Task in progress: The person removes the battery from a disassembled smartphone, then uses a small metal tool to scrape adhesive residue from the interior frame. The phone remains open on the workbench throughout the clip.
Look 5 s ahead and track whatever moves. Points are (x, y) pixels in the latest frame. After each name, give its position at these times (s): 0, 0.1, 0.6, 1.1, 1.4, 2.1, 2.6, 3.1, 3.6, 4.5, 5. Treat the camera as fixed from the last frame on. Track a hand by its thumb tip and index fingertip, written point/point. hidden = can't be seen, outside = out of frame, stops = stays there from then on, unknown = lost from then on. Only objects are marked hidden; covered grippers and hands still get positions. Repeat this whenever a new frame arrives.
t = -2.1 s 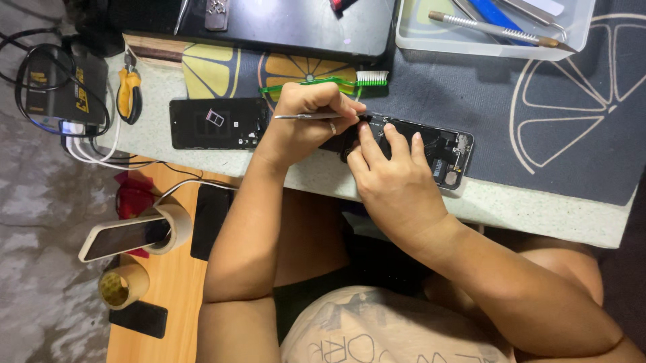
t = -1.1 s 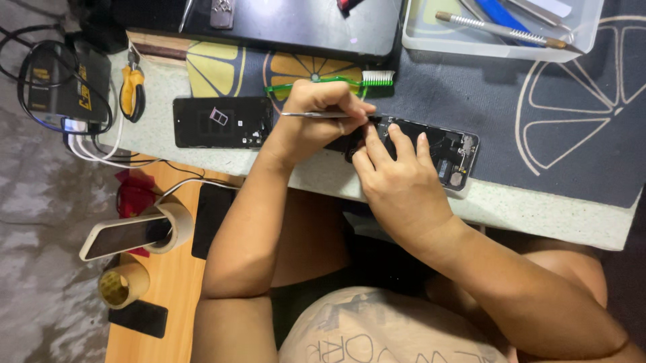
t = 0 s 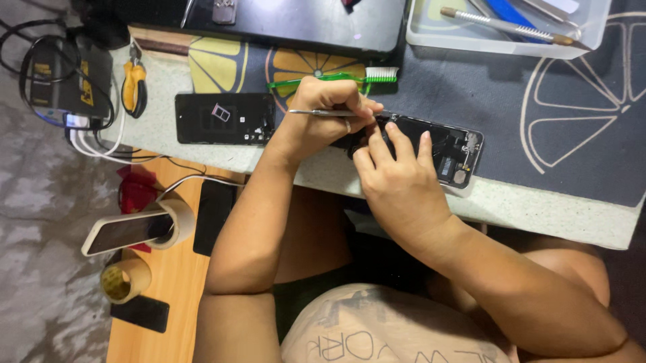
thin metal scraping tool: (331, 113) (327, 110) (329, 113) (328, 111) (325, 112) (329, 109) (328, 113) (330, 113) (316, 119) (252, 134) (279, 182)
left hand: (372, 119)/(354, 117) (366, 118)/(355, 115) (368, 120)/(358, 118) (364, 119)/(354, 117) (362, 119)/(353, 115) (360, 118)/(355, 114) (363, 120)/(359, 116) (366, 123)/(358, 119) (359, 98)/(358, 87) (292, 106)/(287, 109) (311, 156)/(309, 131)
right hand: (368, 169)/(369, 150) (368, 169)/(369, 145) (370, 168)/(371, 147) (368, 170)/(369, 144) (367, 171)/(368, 147) (370, 171)/(370, 145) (368, 169)/(369, 148) (370, 171)/(370, 149) (367, 171)/(369, 147) (374, 161)/(374, 141) (378, 114)/(387, 114)

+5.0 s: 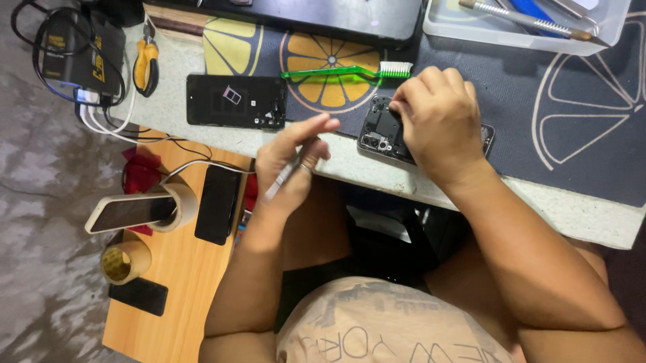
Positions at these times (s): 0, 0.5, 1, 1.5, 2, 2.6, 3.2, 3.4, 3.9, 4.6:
opened black smartphone: (426, 138) (424, 137) (401, 146) (379, 143) (383, 150) (382, 152) (382, 153) (384, 155) (376, 157) (399, 138)
thin metal scraping tool: (291, 167) (274, 144) (315, 145) (325, 148) (336, 158) (317, 153) (354, 159) (358, 157) (346, 157) (356, 116)
left hand: (324, 142)/(322, 117) (244, 135)/(310, 135) (337, 124)/(335, 117) (346, 133)/(344, 121) (359, 139)/(356, 132) (341, 128)/(345, 115) (359, 136)/(372, 112) (363, 138)/(374, 112) (360, 117)/(361, 109) (390, 108)/(397, 99)
right hand: (391, 104)/(399, 104) (387, 162)/(389, 117) (396, 164)/(400, 104) (357, 174)/(384, 103) (367, 186)/(385, 114) (364, 187)/(381, 118) (366, 189)/(381, 118) (367, 191)/(384, 120) (383, 164)/(406, 103) (414, 80)/(413, 79)

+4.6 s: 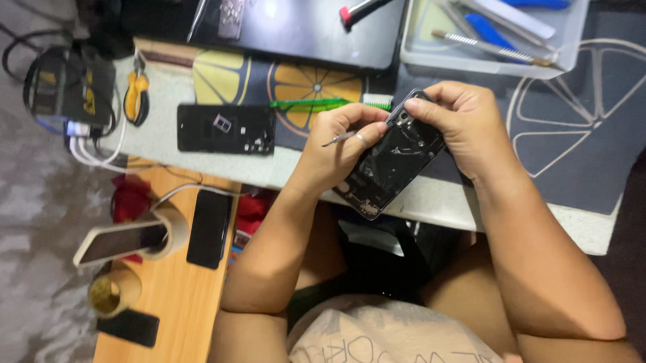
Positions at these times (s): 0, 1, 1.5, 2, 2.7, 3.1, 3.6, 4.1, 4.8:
opened black smartphone: (393, 154) (382, 132) (384, 142) (391, 152) (384, 174) (384, 165) stops
thin metal scraping tool: (351, 134) (342, 101) (351, 108) (356, 116) (321, 163) (343, 167) (344, 172) (345, 171) (351, 160)
left hand: (384, 126)/(390, 118) (377, 105)/(387, 99) (390, 108)/(392, 114) (392, 117)/(388, 128) (357, 150)/(350, 146) (364, 155)/(362, 143) (366, 155)/(362, 148) (368, 154)/(363, 145) (371, 144)/(368, 136)
right hand: (405, 100)/(404, 99) (402, 92)/(403, 93) (399, 99)/(400, 98) (400, 108)/(403, 108) (382, 134)/(394, 122) (397, 157)/(387, 129) (423, 161)/(386, 135) (421, 164)/(383, 137) (420, 167)/(383, 137)

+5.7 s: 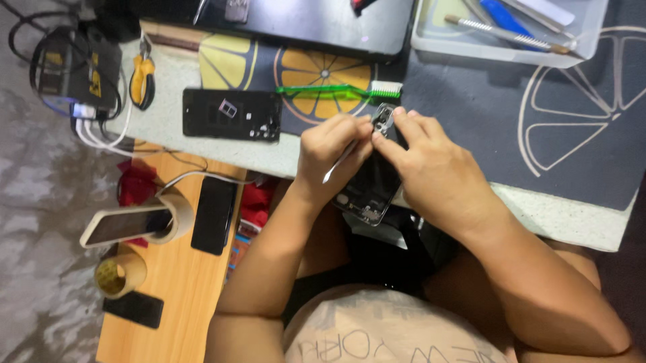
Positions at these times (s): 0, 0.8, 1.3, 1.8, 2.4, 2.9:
left hand: (372, 136)/(364, 130) (370, 136)/(364, 125) (375, 132)/(368, 125) (373, 135)/(366, 128) (374, 131)/(364, 126) (372, 122)/(370, 113)

